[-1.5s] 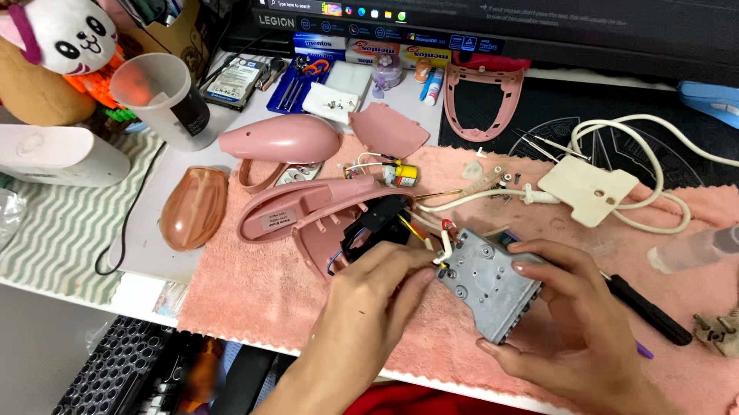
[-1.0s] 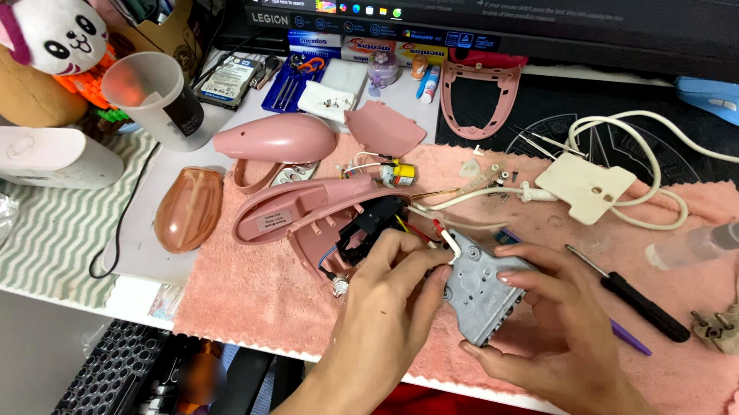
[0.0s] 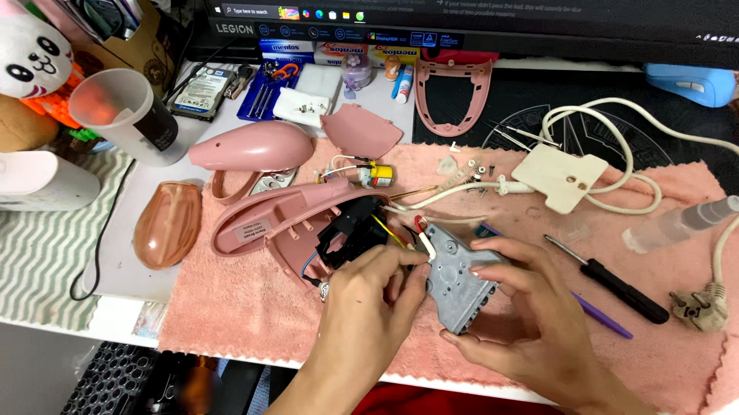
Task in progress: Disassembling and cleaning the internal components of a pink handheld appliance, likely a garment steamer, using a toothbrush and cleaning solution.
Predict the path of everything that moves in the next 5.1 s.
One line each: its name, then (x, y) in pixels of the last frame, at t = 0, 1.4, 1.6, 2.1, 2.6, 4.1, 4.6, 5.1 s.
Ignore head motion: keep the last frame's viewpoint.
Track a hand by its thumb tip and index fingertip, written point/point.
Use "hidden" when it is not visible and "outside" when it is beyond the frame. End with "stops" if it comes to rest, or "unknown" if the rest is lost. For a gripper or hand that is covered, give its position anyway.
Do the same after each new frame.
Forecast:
small round silver thermostat: (324, 289) (327, 291) (326, 290) (319, 283) (327, 289) (378, 286) (379, 279) (383, 276)
black plastic bracket: (351, 229) (351, 229) (351, 229) (351, 229) (351, 229) (374, 229) stops
clear spray bottle: (678, 225) (678, 225) (678, 225) (678, 225) (678, 225) (646, 235) (577, 279) (488, 336)
left hand: (424, 269)/(429, 264) (345, 312)/(316, 284) (337, 312)/(318, 279) (317, 300)/(306, 273) (321, 308)/(308, 289) (389, 306)/(376, 280) (377, 296)/(373, 277) (367, 291)/(377, 272)
right hand: (446, 334)/(475, 271) (461, 334)/(475, 277) (459, 326)/(463, 296) (460, 329)/(457, 317) (611, 278)/(603, 256) (666, 238)/(654, 233) unknown

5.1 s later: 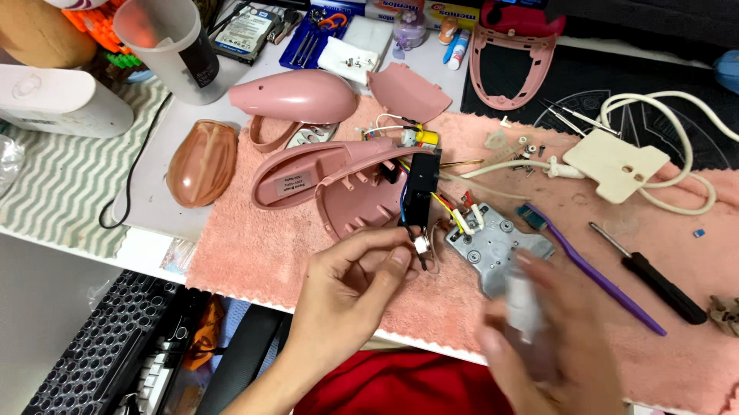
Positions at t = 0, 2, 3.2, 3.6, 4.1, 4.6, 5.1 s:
small round silver thermostat: (420, 244) (388, 261) (385, 250) (385, 261) stops
purple toothbrush: (592, 271) (592, 271) (435, 284) (447, 276) (447, 281) (439, 292) (438, 294)
clear spray bottle: (527, 317) (648, 246) stops
left hand: (405, 257)/(416, 239) (380, 257)/(383, 243) (371, 252)/(384, 239) stops
right hand: (483, 335)/(519, 264) (669, 266)/(685, 255) (453, 297)/(461, 311) (457, 291)/(464, 304) (460, 296)/(464, 308) stops

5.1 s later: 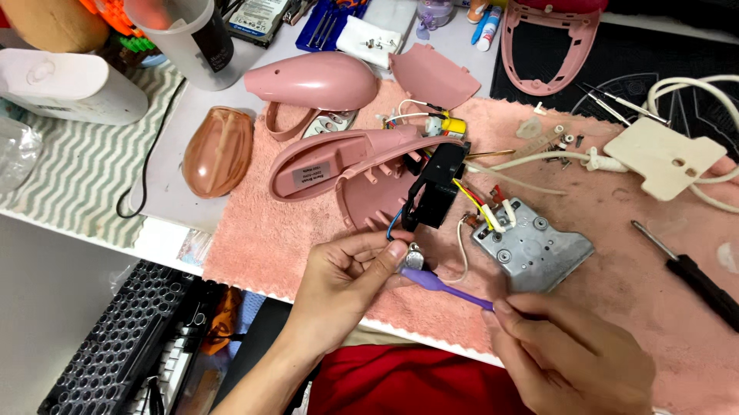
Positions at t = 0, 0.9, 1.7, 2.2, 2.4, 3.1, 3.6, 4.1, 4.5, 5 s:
small round silver thermostat: (413, 259) (415, 261) (416, 265) (415, 260) (417, 260) (415, 261) (416, 262) (434, 254) (498, 272) (484, 274)
black plastic bracket: (436, 186) (436, 186) (436, 186) (436, 186) (436, 186) (436, 186) (436, 186) (449, 186) (495, 206) (487, 218)
purple toothbrush: (483, 303) (492, 284) (492, 279) (497, 291) (492, 301) (492, 295) (485, 302) (578, 287) (606, 293) (611, 295)
left hand: (402, 251)/(415, 237) (402, 249)/(417, 236) (405, 253)/(419, 245) (403, 251)/(417, 241) (404, 253)/(417, 243) (403, 251)/(418, 242) (407, 252)/(421, 244) (433, 269)/(443, 233) (492, 280)/(461, 296) (458, 290)/(468, 290)
right hand: (502, 306)/(507, 318) (508, 288)/(513, 303) (518, 296)/(526, 302) (516, 300)/(521, 313) (511, 302)/(518, 322) (505, 300)/(513, 313) (500, 311)/(508, 314) (595, 305)/(600, 298) (627, 313)/(635, 310) (643, 315)/(655, 312)

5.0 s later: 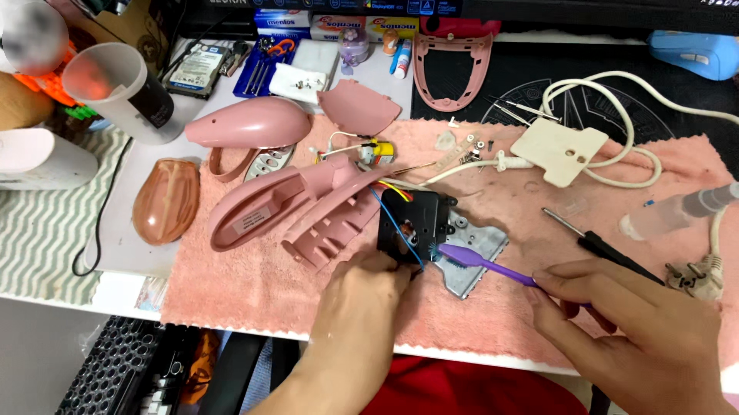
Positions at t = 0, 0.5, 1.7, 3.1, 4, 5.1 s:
grey metal heating block: (469, 250) (469, 250) (469, 250) (469, 250) (469, 250) (450, 255)
small round silver thermostat: (412, 274) (409, 277) (386, 279) (365, 269) (358, 277) (361, 268)
black plastic bracket: (413, 225) (413, 225) (408, 221) (408, 221) (379, 211) (378, 205)
purple toothbrush: (514, 276) (504, 288) (451, 293) (505, 261) (423, 189) (454, 212)
left hand: (398, 293)/(408, 293) (383, 277)/(407, 288) (400, 285)/(388, 275) (353, 285)/(354, 254) (370, 291)/(348, 271) (381, 279)/(378, 239)
right hand: (541, 288)/(548, 284) (521, 301)/(535, 304) (471, 304)/(478, 318) (487, 276)/(502, 248) (382, 217)/(399, 177) (433, 232)/(441, 213)

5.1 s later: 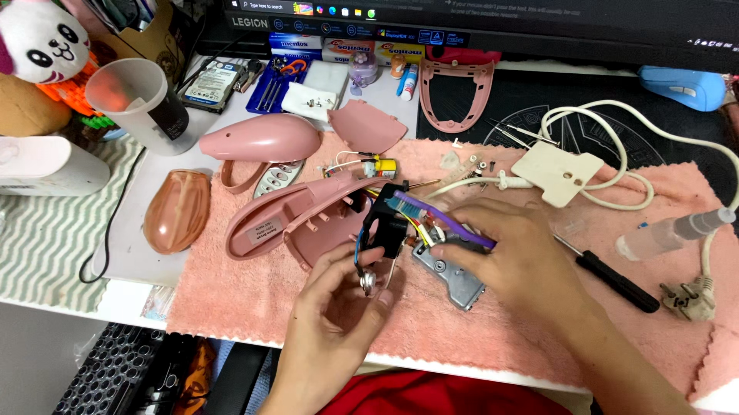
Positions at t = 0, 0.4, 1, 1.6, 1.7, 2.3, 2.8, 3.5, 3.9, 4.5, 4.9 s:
small round silver thermostat: (367, 281) (370, 284) (381, 280) (349, 271) (345, 269) (344, 268) (351, 278) hidden hidden hidden hidden
black plastic bracket: (385, 221) (391, 222) (409, 215) (421, 219) (432, 222) (446, 245) (446, 246) (398, 212) stops
purple toothbrush: (456, 229) (487, 224) (484, 229) (460, 167) (462, 172) (495, 218) (529, 237) (548, 302) stops
clear spray bottle: (673, 234) (673, 234) (673, 234) (673, 234) (673, 234) (673, 234) (673, 234) (673, 234) (672, 218) (439, 266) (447, 240)
left hand: (387, 292)/(385, 253) (387, 294)/(385, 264) (396, 286)/(378, 233) (367, 271)/(364, 242) (361, 267)/(362, 244) (357, 266)/(344, 230) (457, 304)/(416, 228) (366, 215)/(393, 210) (357, 217)/(379, 204) stops
right hand: (436, 249)/(444, 230) (460, 234)/(464, 221) (463, 232)/(461, 201) (442, 186)/(435, 184) (455, 188)/(447, 190) (484, 231)/(479, 225) (527, 242)/(518, 225) (594, 261)/(689, 233) (640, 217)/(730, 184) (416, 275)/(422, 232) (427, 244)/(434, 205)

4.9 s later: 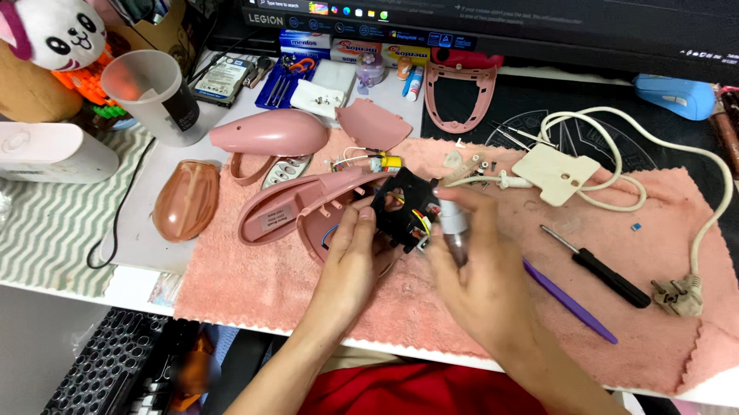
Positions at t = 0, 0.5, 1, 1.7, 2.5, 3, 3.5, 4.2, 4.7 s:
black plastic bracket: (403, 207) (411, 205) (443, 234) (448, 233) (413, 211) (407, 217) (398, 226) stops
purple toothbrush: (559, 294) (559, 294) (559, 294) (559, 294) (605, 274) (515, 292) (446, 276) (440, 279) (456, 267)
clear spray bottle: (455, 234) (470, 252) (504, 277) (575, 266) (658, 217) stops
left hand: (369, 211)/(387, 200) (377, 210)/(395, 207) (457, 270)/(416, 206) (455, 266)/(426, 208) (379, 213)/(388, 199) (371, 230)/(384, 210) (360, 244)/(386, 231) (357, 247)/(381, 242) (360, 247)/(383, 229)
right hand: (437, 236)/(445, 199) (452, 262)/(450, 213) (482, 290)/(476, 243) (550, 271)/(563, 233) (600, 278)/(592, 267) (500, 318)/(492, 294) (462, 311)/(457, 310) (447, 311)/(447, 315) (460, 300)/(458, 302)

